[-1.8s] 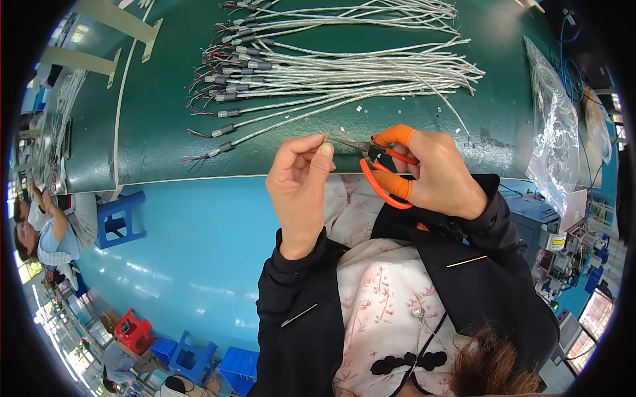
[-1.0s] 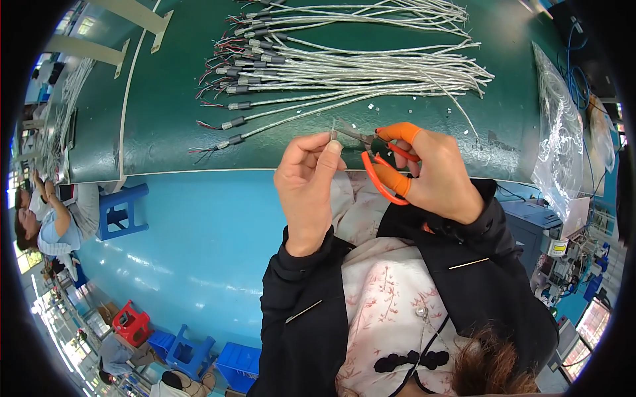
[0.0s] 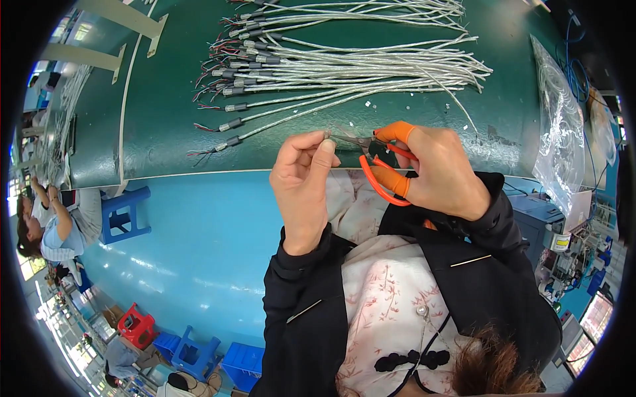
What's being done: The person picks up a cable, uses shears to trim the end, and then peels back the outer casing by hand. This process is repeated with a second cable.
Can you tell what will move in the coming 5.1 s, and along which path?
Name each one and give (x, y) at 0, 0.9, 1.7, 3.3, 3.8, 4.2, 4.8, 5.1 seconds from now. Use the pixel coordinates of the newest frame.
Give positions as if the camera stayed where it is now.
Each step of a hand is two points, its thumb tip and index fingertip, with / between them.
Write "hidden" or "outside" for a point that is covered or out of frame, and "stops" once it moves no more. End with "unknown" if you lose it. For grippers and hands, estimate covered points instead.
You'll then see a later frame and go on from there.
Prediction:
orange-handled shears: (379, 154) (366, 150) (379, 138) (375, 101) stops
grey braided cable: (327, 137) (325, 138) (334, 148) (273, 186) (275, 189) (286, 213) (265, 207) (253, 200)
left hand: (329, 147)/(324, 134) (328, 148)/(322, 137) (330, 154)/(329, 143) (260, 197)/(258, 186) (262, 192)/(262, 187) (249, 198)/(248, 187) (265, 216)/(258, 205) (249, 207)/(246, 206)
right hand: (382, 168)/(386, 136) (373, 161)/(381, 130) (378, 149)/(377, 138) (294, 187)/(289, 179) (291, 191)/(284, 189) (291, 192)/(285, 190) (282, 217)/(273, 210) (266, 203)/(258, 207)

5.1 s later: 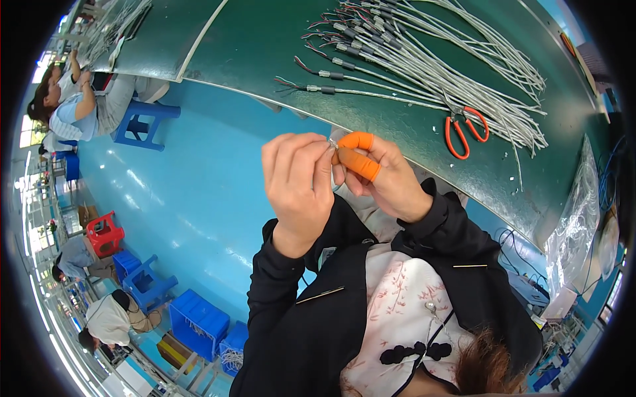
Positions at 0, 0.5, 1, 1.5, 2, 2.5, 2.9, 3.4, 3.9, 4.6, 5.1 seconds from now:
grey braided cable: (334, 146) (321, 163) (323, 161) (328, 157) (324, 167) (331, 160) (328, 166) (329, 162) (330, 161) (321, 164) (320, 173)
left hand: (325, 150)/(327, 147) (304, 165)/(296, 146) (316, 164)/(316, 159) (316, 171)/(299, 147) (320, 174)/(317, 165) (323, 171)/(322, 160) (329, 175)/(319, 155) (324, 166)/(318, 159) (326, 166)/(317, 151) (312, 165)/(310, 163) (304, 175)/(306, 170)
right hand: (345, 155)/(332, 155) (333, 167)/(325, 163) (334, 171)/(326, 168) (342, 166)/(337, 157) (333, 179)/(329, 171) (342, 164)/(332, 168) (339, 168)/(332, 173) (338, 170)/(328, 173) (339, 167)/(330, 170) (330, 179)/(330, 164) (327, 179)/(327, 170)

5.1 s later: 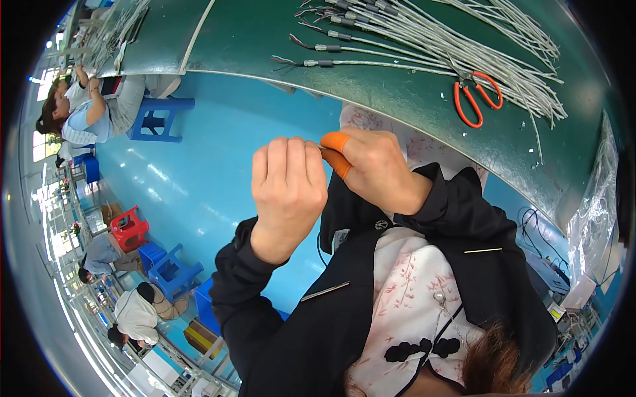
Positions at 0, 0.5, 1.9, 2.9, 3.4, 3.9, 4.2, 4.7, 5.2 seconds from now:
grey braided cable: (321, 148) (330, 138) (328, 142) (312, 184) (338, 140) (331, 148) (326, 148) (321, 151) (322, 179)
left hand: (304, 150)/(305, 145) (328, 159)/(315, 142) (313, 147)/(311, 146) (305, 188)/(301, 187) (326, 150)/(327, 141) (329, 162)/(324, 149) (318, 152)/(316, 148) (306, 160)/(306, 150) (308, 198)/(311, 192)
right hand: (330, 153)/(328, 145) (338, 152)/(339, 137) (333, 151)/(338, 137) (324, 187)/(319, 181) (345, 145)/(337, 147) (341, 156)/(341, 148) (334, 161)/(335, 146) (331, 166)/(334, 153) (339, 190)/(331, 182)

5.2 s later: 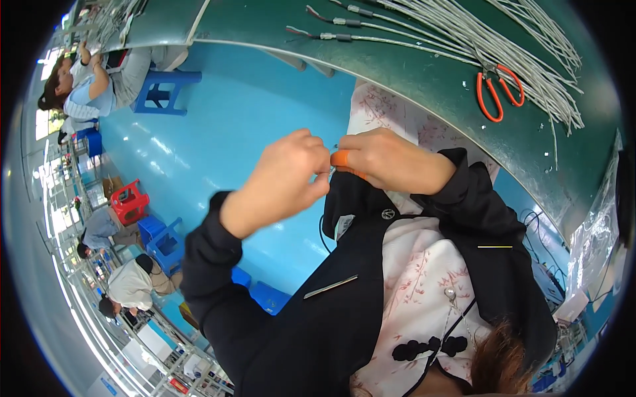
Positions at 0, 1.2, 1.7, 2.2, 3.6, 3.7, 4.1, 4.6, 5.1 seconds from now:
grey braided cable: (332, 159) (385, 102) (386, 133) (400, 93) (454, 76) (455, 76) (459, 73) (472, 89) (462, 89)
left hand: (316, 177)/(319, 171) (371, 109)/(372, 108) (377, 101)/(378, 92) (392, 101)/(400, 97) (447, 83)/(444, 75) (449, 85)/(445, 75) (459, 83)/(452, 73) (468, 95)/(463, 85) (457, 86)/(454, 87)
right hand: (349, 172)/(341, 162) (396, 103)/(388, 105) (414, 100)/(400, 97) (404, 96)/(397, 90) (477, 71)/(444, 64) (480, 74)/(445, 64) (489, 72)/(456, 63) (480, 63)/(453, 74) (476, 68)/(455, 80)

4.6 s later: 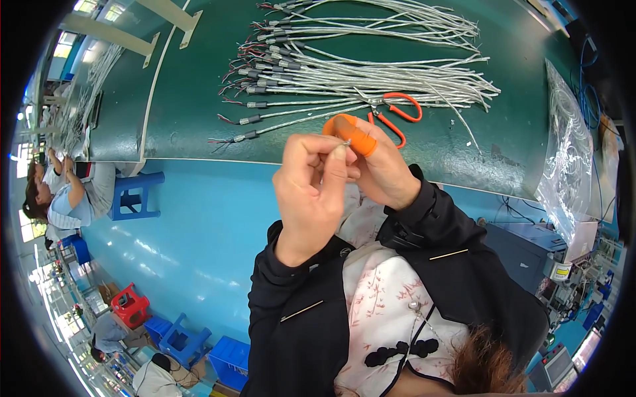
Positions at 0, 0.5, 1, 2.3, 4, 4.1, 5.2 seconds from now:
grey braided cable: (347, 144) (338, 149) (349, 151) (336, 153) (325, 154) stops
left hand: (343, 152)/(336, 147) (331, 151)/(330, 152) (345, 158)/(342, 154) (337, 163)/(331, 156) (313, 151)/(316, 154) stops
right hand: (347, 117)/(331, 137) (344, 124)/(334, 142) (356, 123)/(341, 142) (346, 129)/(312, 145) (338, 134)/(332, 150) (340, 133)/(333, 150) (339, 138)/(333, 152)

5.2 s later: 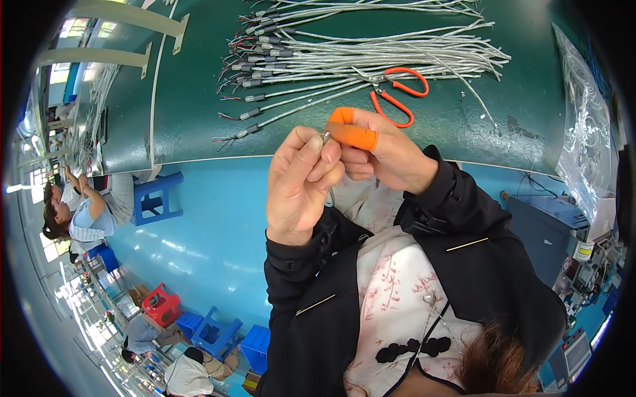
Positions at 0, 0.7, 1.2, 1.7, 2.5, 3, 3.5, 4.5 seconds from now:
left hand: (312, 139)/(317, 144) (327, 151)/(319, 145) (333, 148)/(328, 146) (338, 154)/(333, 148) (338, 152)/(334, 150) (338, 150)/(336, 146) (328, 151)/(321, 141) (311, 144)/(315, 132)
right hand: (336, 125)/(333, 140) (341, 127)/(313, 141) (341, 123)/(307, 140) (341, 124)/(306, 142) (343, 124)/(311, 138) (344, 122)/(314, 139) (351, 117)/(325, 131) (323, 170)/(316, 171)

